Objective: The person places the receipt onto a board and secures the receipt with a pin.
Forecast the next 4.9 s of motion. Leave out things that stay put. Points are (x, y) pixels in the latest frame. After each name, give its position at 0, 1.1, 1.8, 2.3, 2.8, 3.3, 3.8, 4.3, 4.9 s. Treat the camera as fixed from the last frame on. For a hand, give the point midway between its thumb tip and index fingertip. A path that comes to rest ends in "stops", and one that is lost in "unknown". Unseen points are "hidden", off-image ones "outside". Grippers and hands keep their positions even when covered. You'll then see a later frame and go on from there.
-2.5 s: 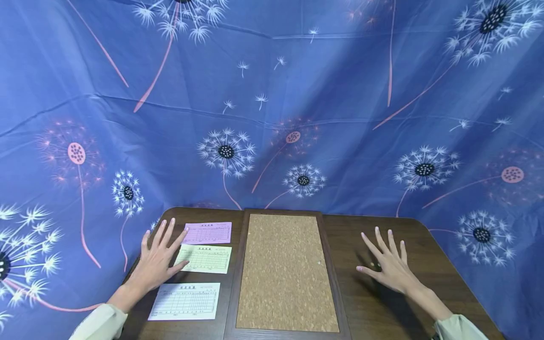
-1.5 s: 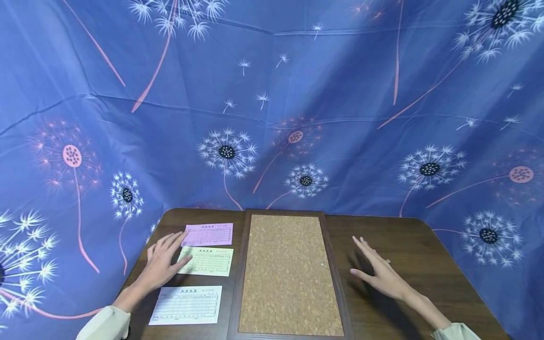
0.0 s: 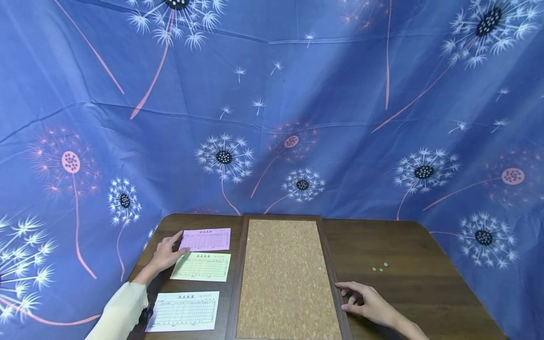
pink paper receipt: (206, 240) (206, 240) (204, 241) (205, 242) (203, 242) (202, 242) (205, 236) (221, 229) (244, 234)
left hand: (187, 242) (189, 240) (188, 242) (188, 241) (186, 243) (182, 242) (185, 235) (200, 230) (221, 233)
right hand: (347, 299) (345, 298) (345, 299) (344, 299) (345, 299) (344, 299) (346, 298) (349, 296) (339, 280)

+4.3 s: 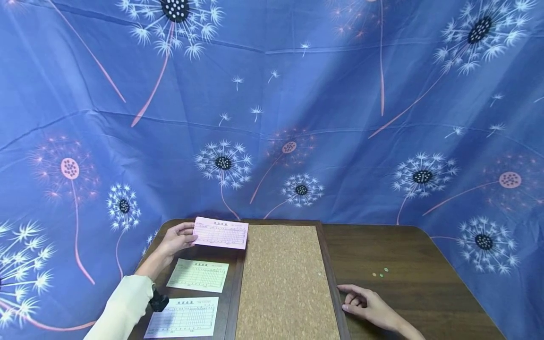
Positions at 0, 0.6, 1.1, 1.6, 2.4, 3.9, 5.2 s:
pink paper receipt: (220, 233) (242, 238) (258, 245) (268, 254) (275, 266) (279, 259) (284, 244)
left hand: (199, 234) (220, 237) (235, 243) (245, 251) (253, 263) (257, 260) (263, 247)
right hand: (348, 301) (338, 285) (318, 275) (303, 268) (306, 272) (313, 264) (315, 247)

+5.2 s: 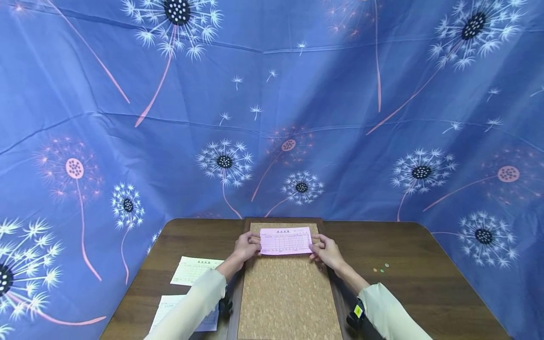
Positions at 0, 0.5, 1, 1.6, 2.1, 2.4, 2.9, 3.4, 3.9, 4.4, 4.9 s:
right hand: (316, 244) (311, 236) (310, 237) (310, 239) (317, 241) (321, 245) (338, 257) (370, 262) (382, 264) (385, 275) (381, 275)

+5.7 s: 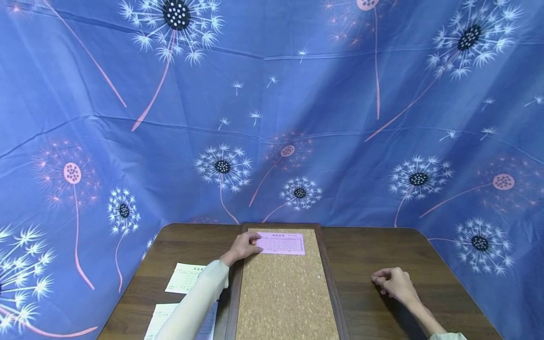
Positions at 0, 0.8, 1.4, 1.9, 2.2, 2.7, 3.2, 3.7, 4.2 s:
right hand: (380, 281) (379, 281) (375, 281) (353, 283) (357, 287) (356, 287) stops

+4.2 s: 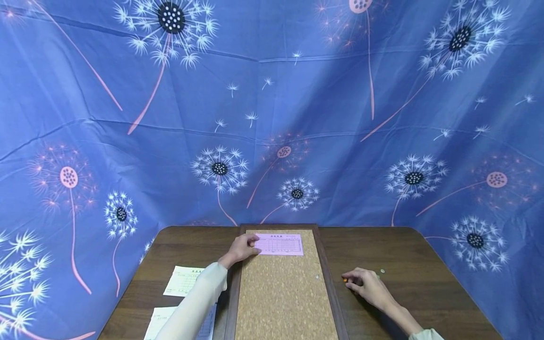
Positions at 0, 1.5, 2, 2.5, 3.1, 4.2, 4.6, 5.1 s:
orange push pin: (345, 280) (341, 273) (330, 262) (321, 254) (308, 245) (282, 233) stops
right hand: (351, 283) (346, 274) (336, 264) (326, 258) (313, 246) (286, 235) stops

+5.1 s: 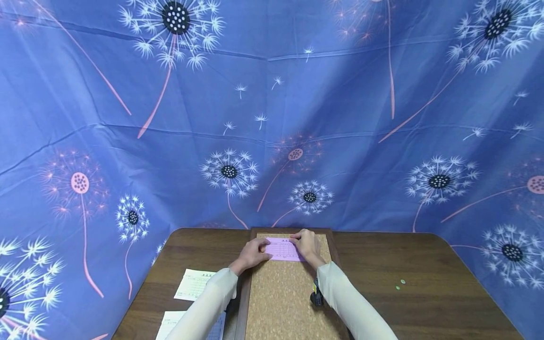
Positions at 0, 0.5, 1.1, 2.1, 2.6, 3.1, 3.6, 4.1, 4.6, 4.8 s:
left hand: (275, 253) (275, 252) (274, 253) (274, 253) (275, 254) (274, 256) (273, 257) (266, 260) (232, 276) (215, 281)
right hand: (295, 241) (295, 242) (295, 241) (298, 244) (304, 254) (312, 264) (329, 277) (341, 290) (346, 296) (348, 297)

